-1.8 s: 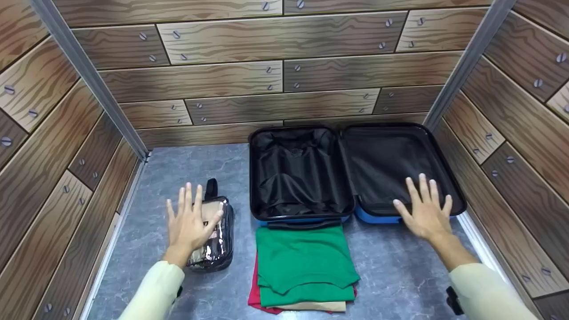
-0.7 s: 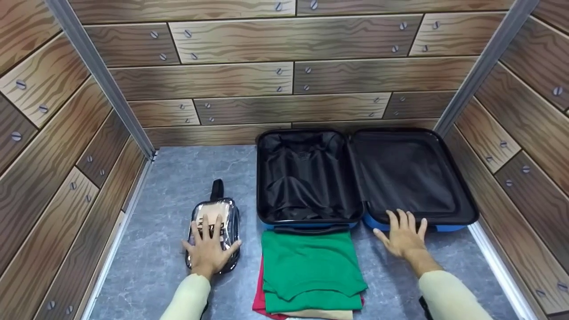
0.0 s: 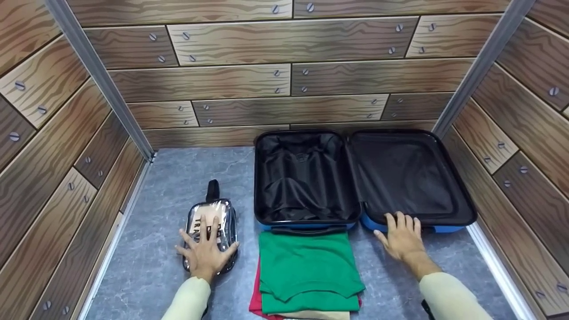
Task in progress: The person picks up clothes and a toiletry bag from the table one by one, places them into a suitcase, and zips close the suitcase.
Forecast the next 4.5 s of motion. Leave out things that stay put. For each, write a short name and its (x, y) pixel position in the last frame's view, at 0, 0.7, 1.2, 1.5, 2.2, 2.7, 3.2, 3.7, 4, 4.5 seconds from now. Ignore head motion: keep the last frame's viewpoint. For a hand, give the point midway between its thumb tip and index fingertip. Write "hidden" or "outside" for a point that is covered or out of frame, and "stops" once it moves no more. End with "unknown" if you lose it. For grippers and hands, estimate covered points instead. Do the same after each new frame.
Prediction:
clear toiletry bag with black trim: (211, 235) (214, 236) (213, 235) (213, 236) (216, 238) (211, 220) (250, 194) (268, 198) stops
left hand: (238, 232) (237, 234) (230, 230) (223, 234) (224, 242) (220, 225) (258, 200) (275, 194) (278, 195) (287, 216)

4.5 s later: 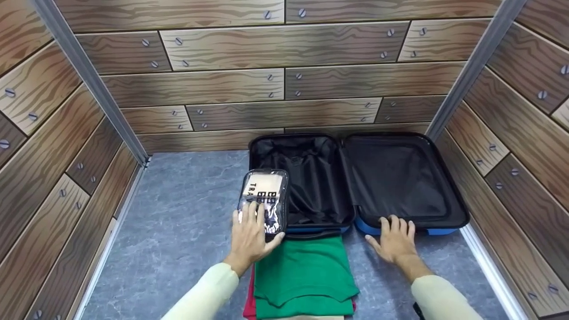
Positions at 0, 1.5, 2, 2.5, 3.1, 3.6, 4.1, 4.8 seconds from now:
clear toiletry bag with black trim: (263, 204) (277, 185) (273, 178) stops
left hand: (281, 220) (306, 214) (302, 200) (301, 197) (265, 227) (269, 240) (272, 243) (276, 248)
right hand: (379, 229) (380, 230) (381, 230) (381, 231) (374, 229) (343, 244) stops

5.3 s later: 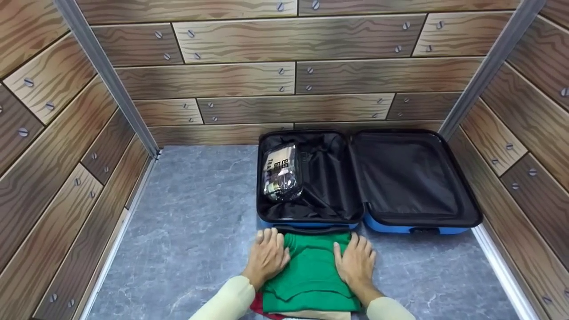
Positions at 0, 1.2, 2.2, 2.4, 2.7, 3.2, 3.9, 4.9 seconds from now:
folded green shirt: (311, 271) (309, 276) (312, 242) (313, 218) (311, 203) (311, 192) stops
left hand: (291, 246) (296, 251) (282, 215) (283, 197) (282, 181) (282, 168) stops
right hand: (350, 239) (319, 248) (347, 221) (348, 202) (345, 183) (342, 168) stops

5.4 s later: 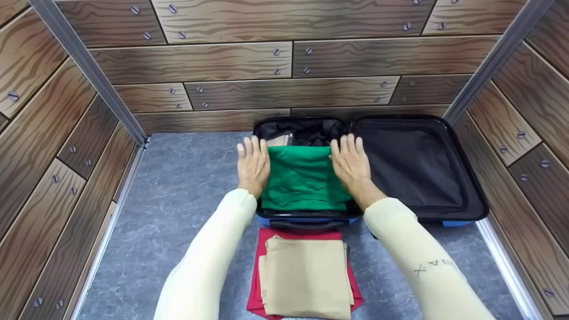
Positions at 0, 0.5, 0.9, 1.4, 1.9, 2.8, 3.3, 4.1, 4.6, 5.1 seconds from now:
folded green shirt: (304, 179) (328, 160) stops
folded beige garment: (306, 277) (306, 277) (306, 277) (306, 277) (306, 277) (306, 279) (307, 241) (309, 188) (307, 183) (303, 182)
left hand: (273, 153) (268, 173) (276, 223) (295, 241) (297, 248) (297, 248) (296, 217) (296, 165) (293, 155) (284, 188)
right hand: (339, 155) (336, 175) (334, 221) (325, 245) (328, 249) (334, 253) (338, 224) (338, 167) (337, 158) (333, 194)

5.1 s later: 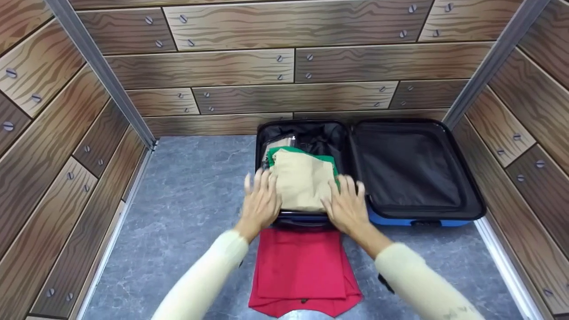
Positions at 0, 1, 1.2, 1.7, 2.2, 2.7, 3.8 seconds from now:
folded red garment: (303, 270) (303, 270) (303, 270) (303, 270) (301, 272) (302, 277) (301, 282)
left hand: (286, 187) (289, 237) (289, 237) (291, 237) (292, 238) (293, 244) (292, 252)
right hand: (334, 193) (324, 244) (322, 244) (323, 243) (322, 244) (322, 248) (319, 245)

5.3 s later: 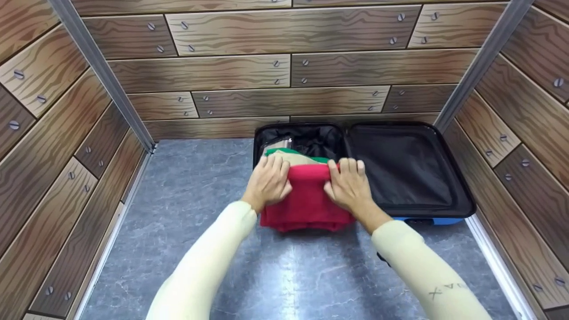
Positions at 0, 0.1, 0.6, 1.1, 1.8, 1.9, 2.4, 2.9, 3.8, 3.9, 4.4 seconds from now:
folded red garment: (306, 197) (305, 192) (303, 179) (306, 174) (300, 174) stops
left hand: (293, 176) (293, 170) (294, 157) (290, 145) (289, 190) (288, 194) stops
right hand: (337, 174) (337, 169) (335, 158) (338, 153) (329, 189) (325, 195) (325, 197) (329, 195) (437, 208) (438, 208) (463, 210)

